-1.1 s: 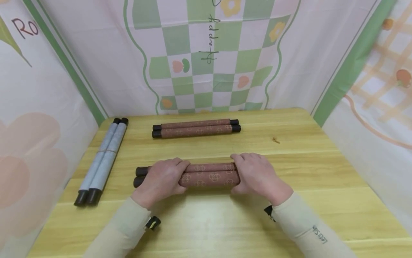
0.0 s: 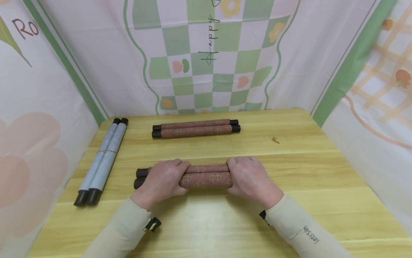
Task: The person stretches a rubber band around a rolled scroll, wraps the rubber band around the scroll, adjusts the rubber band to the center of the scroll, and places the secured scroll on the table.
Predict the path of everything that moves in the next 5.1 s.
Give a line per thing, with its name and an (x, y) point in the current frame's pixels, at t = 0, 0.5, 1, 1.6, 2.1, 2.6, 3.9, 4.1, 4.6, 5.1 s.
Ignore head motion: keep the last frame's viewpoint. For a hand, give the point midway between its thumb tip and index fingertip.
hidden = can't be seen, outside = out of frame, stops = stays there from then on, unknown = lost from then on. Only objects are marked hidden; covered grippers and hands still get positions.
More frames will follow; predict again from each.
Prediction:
brown patterned scroll: (199, 176) (203, 177) (207, 178) (204, 176) (202, 176) (204, 177) (212, 179) (212, 179) (207, 177) (208, 177)
left hand: (198, 177) (200, 178) (202, 179) (201, 178) (199, 177) (201, 178) (207, 180) (208, 180) (203, 179) (199, 179)
right hand: (238, 179) (232, 180) (229, 181) (228, 179) (241, 179) (239, 181) (223, 183) (221, 184) (228, 178) (237, 178)

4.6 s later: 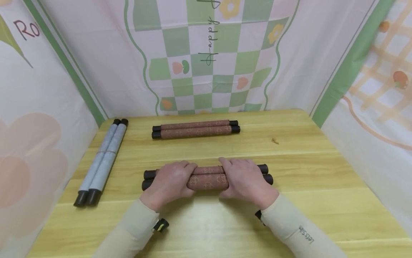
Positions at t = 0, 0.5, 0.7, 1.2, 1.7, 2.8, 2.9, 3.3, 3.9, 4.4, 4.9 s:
right hand: (228, 178) (236, 178) (237, 178) (235, 180) (228, 183) (217, 186) (217, 185) (227, 179) (230, 181) (227, 182) (221, 185)

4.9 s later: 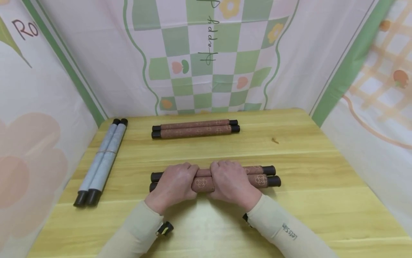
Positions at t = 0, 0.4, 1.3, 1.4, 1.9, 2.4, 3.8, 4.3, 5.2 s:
brown patterned scroll: (214, 179) (213, 179) (213, 178) (213, 178) (212, 178) (211, 178) (210, 180) (207, 181) (194, 168)
thin rubber band: hidden hidden hidden hidden (213, 177) (211, 176) (213, 180) (210, 180) (194, 166)
left hand: (204, 182) (203, 182) (203, 181) (204, 181) (202, 181) (202, 179) (204, 184) (202, 186) (188, 176)
right hand: (221, 185) (220, 184) (222, 186) (222, 186) (223, 180) (221, 183) (222, 184) (220, 185) (226, 164)

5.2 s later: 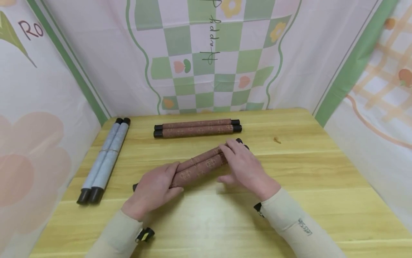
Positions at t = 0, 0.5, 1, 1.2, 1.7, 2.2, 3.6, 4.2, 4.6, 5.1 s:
brown patterned scroll: (196, 167) (177, 157) (152, 151) (142, 151) (128, 153) (125, 154) stops
thin rubber band: (196, 165) (178, 155) (154, 147) hidden hidden hidden hidden hidden hidden hidden
left hand: (190, 175) (175, 167) (155, 159) (148, 158) (136, 161) (133, 159) (126, 165) stops
right hand: (227, 163) (233, 160) (234, 161) (235, 162) (237, 165) (237, 166) (238, 168) (258, 148) (276, 138) (280, 138)

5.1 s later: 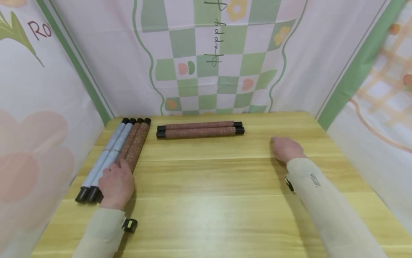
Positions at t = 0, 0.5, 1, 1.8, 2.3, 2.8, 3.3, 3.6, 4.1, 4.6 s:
yellow-brown rubber band: hidden hidden hidden (263, 142) (245, 139) (227, 148) (213, 157) stops
left hand: (131, 167) (131, 167) (132, 167) (143, 163) (173, 156) (198, 156) (215, 157) (221, 159) (220, 160) (218, 161)
right hand: (282, 141) (286, 147) (288, 150) (273, 141) (254, 139) (236, 149) (225, 159) (223, 162) stops

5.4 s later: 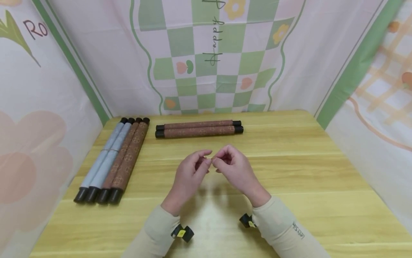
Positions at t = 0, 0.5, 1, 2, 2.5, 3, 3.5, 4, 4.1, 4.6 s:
left hand: (220, 156) (216, 159) (217, 158) (220, 160) (216, 158) (215, 160) (216, 159) (212, 160) stops

